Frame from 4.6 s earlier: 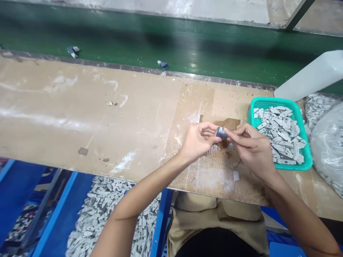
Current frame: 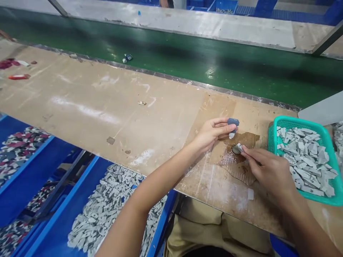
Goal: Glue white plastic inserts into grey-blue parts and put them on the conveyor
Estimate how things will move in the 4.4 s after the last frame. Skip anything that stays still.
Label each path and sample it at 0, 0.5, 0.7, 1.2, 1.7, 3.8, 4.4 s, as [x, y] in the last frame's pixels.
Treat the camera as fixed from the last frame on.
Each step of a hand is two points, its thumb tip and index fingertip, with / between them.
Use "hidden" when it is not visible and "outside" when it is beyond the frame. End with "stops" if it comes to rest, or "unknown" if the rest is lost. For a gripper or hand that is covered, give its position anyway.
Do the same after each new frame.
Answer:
grey-blue plastic part: [233, 125] [240, 122] [239, 123] [244, 150] [242, 152] [217, 70] [217, 70]
white plastic insert: [239, 148] [235, 149] [234, 147] [259, 144] [249, 146] hidden hidden
left hand: [238, 127]/[234, 123] [238, 128]/[236, 122] [237, 128]/[234, 122] [250, 156]/[242, 146] [252, 156]/[245, 148] [229, 83]/[227, 78] [220, 106]/[222, 101]
right hand: [247, 153]/[241, 151] [242, 155]/[235, 151] [243, 155]/[235, 148] [266, 149]/[261, 139] [265, 154]/[249, 145] [283, 151]/[277, 148] [281, 148]/[271, 147]

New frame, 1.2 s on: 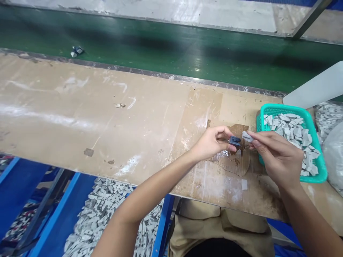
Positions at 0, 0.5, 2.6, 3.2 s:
grey-blue plastic part: [235, 142] [234, 144] [200, 60] [200, 60]
white plastic insert: [247, 136] [237, 139] hidden hidden
left hand: [239, 150]/[231, 140] [241, 150]/[233, 142] [213, 74]/[210, 68] [206, 101]/[208, 94]
right hand: [254, 141]/[248, 131] [253, 145]/[237, 139] [271, 139]/[265, 137] [269, 136]/[260, 136]

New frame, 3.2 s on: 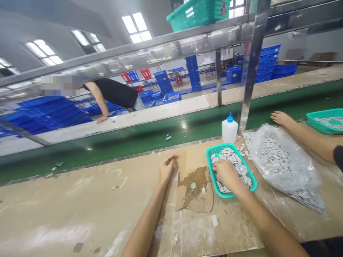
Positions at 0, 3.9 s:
left hand: [173, 161]/[174, 156] [167, 163]/[166, 160]
right hand: [216, 169]/[214, 171] [219, 167]/[216, 163]

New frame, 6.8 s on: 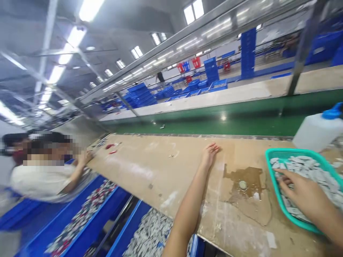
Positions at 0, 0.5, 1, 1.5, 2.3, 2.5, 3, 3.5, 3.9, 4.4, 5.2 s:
grey-blue plastic part: hidden hidden hidden hidden hidden hidden hidden [276, 129] [276, 129] [276, 129] [271, 124]
white plastic insert: hidden hidden hidden [289, 166] [293, 165] [292, 166] [299, 162] [295, 165] [293, 166] [289, 168] [284, 167]
left hand: [216, 147]/[216, 144] [216, 147]/[217, 144] [216, 147]/[216, 143] [215, 147]/[214, 143] [216, 146]/[216, 143] [216, 146]/[216, 143] [216, 145]/[216, 142] [216, 146]/[216, 142] [214, 146]/[214, 141] [219, 147]/[219, 145] [260, 129]/[261, 126]
right hand: [280, 179]/[273, 171] [281, 179]/[277, 172] [288, 172]/[283, 162] [291, 169]/[287, 158] [298, 164]/[293, 157] [297, 165]/[293, 157] [301, 166]/[295, 155] [295, 176]/[288, 156] [295, 178]/[286, 156] [287, 169]/[274, 167] [285, 171]/[278, 167]

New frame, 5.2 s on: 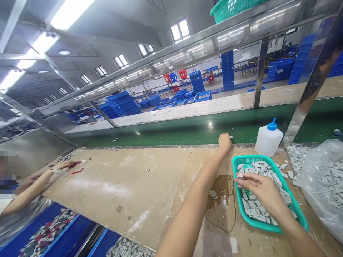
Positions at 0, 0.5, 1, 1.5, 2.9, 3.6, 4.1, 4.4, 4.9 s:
grey-blue plastic part: [230, 137] [196, 170] [193, 171] [196, 168] [222, 185] [226, 187] [219, 182] [205, 173] [200, 166]
white plastic insert: [240, 175] [232, 184] [212, 188] [208, 191] [208, 184] [207, 183] [204, 177] [194, 170] hidden
left hand: [231, 139]/[231, 137] [203, 164]/[201, 162] [199, 169]/[199, 166] [196, 169]/[198, 165] [210, 192]/[208, 184] [209, 192]/[207, 185] [203, 182]/[206, 170] [193, 183]/[195, 169] [199, 168]/[197, 164]
right hand: [238, 178]/[238, 175] [231, 188]/[231, 183] [210, 192]/[215, 187] [211, 194]/[209, 193] [217, 187]/[206, 181] [217, 191]/[202, 184] [221, 183]/[218, 173] [235, 173]/[233, 169] [254, 180]/[248, 173]

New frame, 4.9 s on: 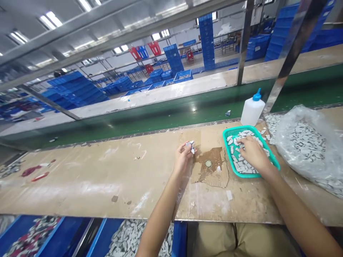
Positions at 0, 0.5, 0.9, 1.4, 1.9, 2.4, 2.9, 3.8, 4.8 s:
grey-blue plastic part: [190, 146] [185, 123] stops
grey-blue plastic part: [228, 114] [228, 114] [228, 114] [212, 117] [184, 145] [180, 151] [181, 152] [199, 156] [200, 154]
white plastic insert: hidden hidden hidden [231, 140] [208, 156] [207, 161] [205, 163] [208, 151] [207, 154]
left hand: [192, 145]/[189, 142] [191, 123]/[185, 118] [216, 118]/[211, 113] [213, 121]/[210, 116] [190, 144]/[188, 138] [192, 145]/[192, 139] [192, 144]/[194, 140] [210, 161]/[205, 150] [211, 159]/[204, 150]
right hand: [241, 146]/[236, 142] [236, 152]/[230, 148] [233, 149]/[229, 145] [235, 143]/[231, 141] [212, 157]/[210, 157] [209, 162]/[208, 162] [207, 166]/[207, 165] [214, 152]/[207, 150] [213, 155]/[205, 157]

